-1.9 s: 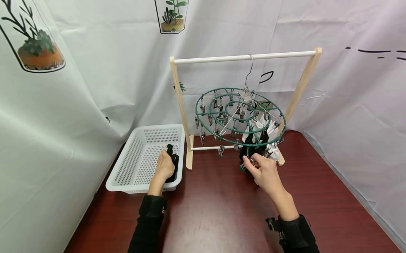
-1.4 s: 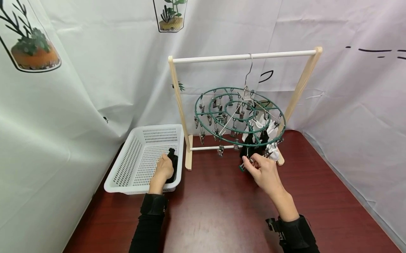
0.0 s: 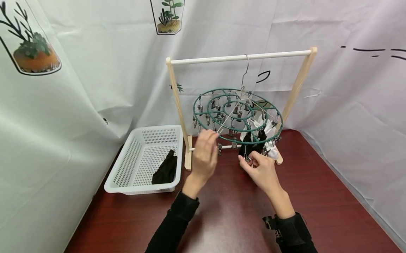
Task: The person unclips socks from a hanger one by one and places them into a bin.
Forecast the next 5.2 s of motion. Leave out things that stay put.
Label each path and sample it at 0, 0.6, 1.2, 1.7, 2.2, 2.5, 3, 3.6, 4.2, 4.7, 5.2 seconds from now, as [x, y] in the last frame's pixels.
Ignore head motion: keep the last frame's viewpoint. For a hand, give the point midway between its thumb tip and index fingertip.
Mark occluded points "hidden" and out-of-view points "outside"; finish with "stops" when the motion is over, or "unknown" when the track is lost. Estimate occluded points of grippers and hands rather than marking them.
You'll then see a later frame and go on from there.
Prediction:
white sock: hidden hidden [249, 174] [249, 174] [249, 174] [249, 174] [249, 174] [249, 174] [227, 182] [225, 183] [224, 183]
left hand: [217, 138] [247, 141] [237, 141] [227, 139] [221, 138] [220, 139] [221, 136] [217, 163] [231, 172] stops
right hand: [249, 163] [248, 164] [256, 163] [255, 151] [248, 161] [250, 164] stops

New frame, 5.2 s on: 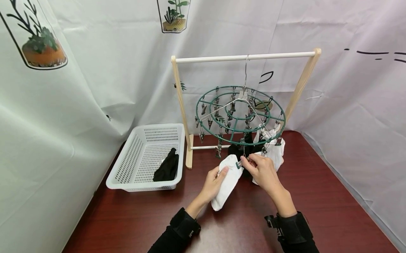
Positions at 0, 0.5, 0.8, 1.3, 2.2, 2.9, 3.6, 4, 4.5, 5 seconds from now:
white sock: [227, 181] [225, 182] [220, 181] [198, 165] [167, 153] [169, 162] [165, 165] stops
left hand: [230, 170] [228, 171] [222, 168] [198, 152] [160, 145] [163, 164] [162, 151] [196, 135] [235, 133] [228, 139]

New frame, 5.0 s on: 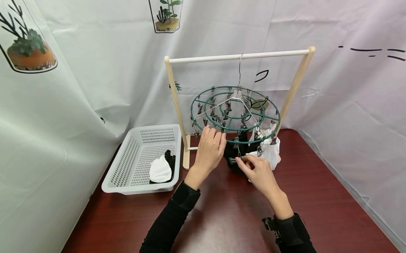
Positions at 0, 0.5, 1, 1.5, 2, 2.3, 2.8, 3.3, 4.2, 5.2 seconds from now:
black sock: [232, 156] [232, 156] [232, 156] [232, 156] [232, 156] [232, 156] [220, 173] [214, 167] [191, 158] [167, 161]
left hand: [224, 139] [218, 138] [218, 138] [218, 139] [209, 154] [220, 161] [228, 157] [222, 152] [193, 147] [160, 151]
right hand: [243, 164] [245, 155] [236, 140] [233, 144] [235, 142] [237, 143] [237, 145] stops

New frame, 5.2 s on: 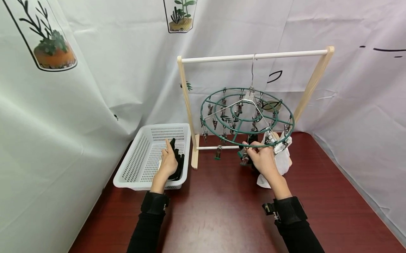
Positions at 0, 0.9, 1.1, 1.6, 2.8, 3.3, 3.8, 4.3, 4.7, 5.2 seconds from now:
black sock: [175, 158] [168, 174] stops
white sock: [263, 181] [263, 181] [263, 181] [263, 181] [263, 181] [263, 181] [263, 181] [263, 181] [263, 181] [240, 191]
left hand: [169, 149] [179, 147] [198, 137] [245, 138] [234, 140] [229, 141] [230, 143] [230, 146] [233, 163] [244, 172]
right hand: [248, 149] [251, 149] [251, 149] [250, 150] [264, 155] [251, 161] stops

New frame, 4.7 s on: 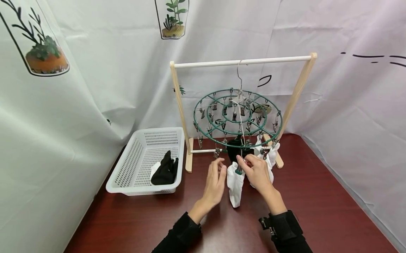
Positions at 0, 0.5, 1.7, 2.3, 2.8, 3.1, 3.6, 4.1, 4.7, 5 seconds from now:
white sock: [235, 184] [231, 189] [208, 178] [171, 148] [173, 156] [174, 164] [169, 166] [162, 168] stops
left hand: [226, 164] [237, 173] [213, 161] [169, 146] [171, 155] [173, 162] [176, 150] [231, 140] [229, 147] [223, 146]
right hand: [245, 164] [246, 164] [250, 165] [251, 165] [250, 165] [250, 165] [249, 165] [247, 165] [244, 166] [257, 160]

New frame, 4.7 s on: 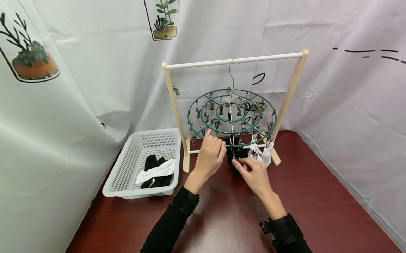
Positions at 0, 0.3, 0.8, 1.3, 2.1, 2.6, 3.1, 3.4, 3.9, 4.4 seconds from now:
white sock: [262, 159] [262, 159] [262, 159] [262, 159] [262, 159] [231, 187] [225, 186] [224, 187] [221, 186] [205, 175]
left hand: [224, 147] [217, 147] [211, 144] [216, 144] [222, 166] [235, 179] [229, 179] [228, 178] [225, 178] [208, 165]
right hand: [239, 166] [252, 158] [242, 157] [246, 162] [240, 161] [241, 161] [248, 163] [246, 164] [248, 163] [251, 163]

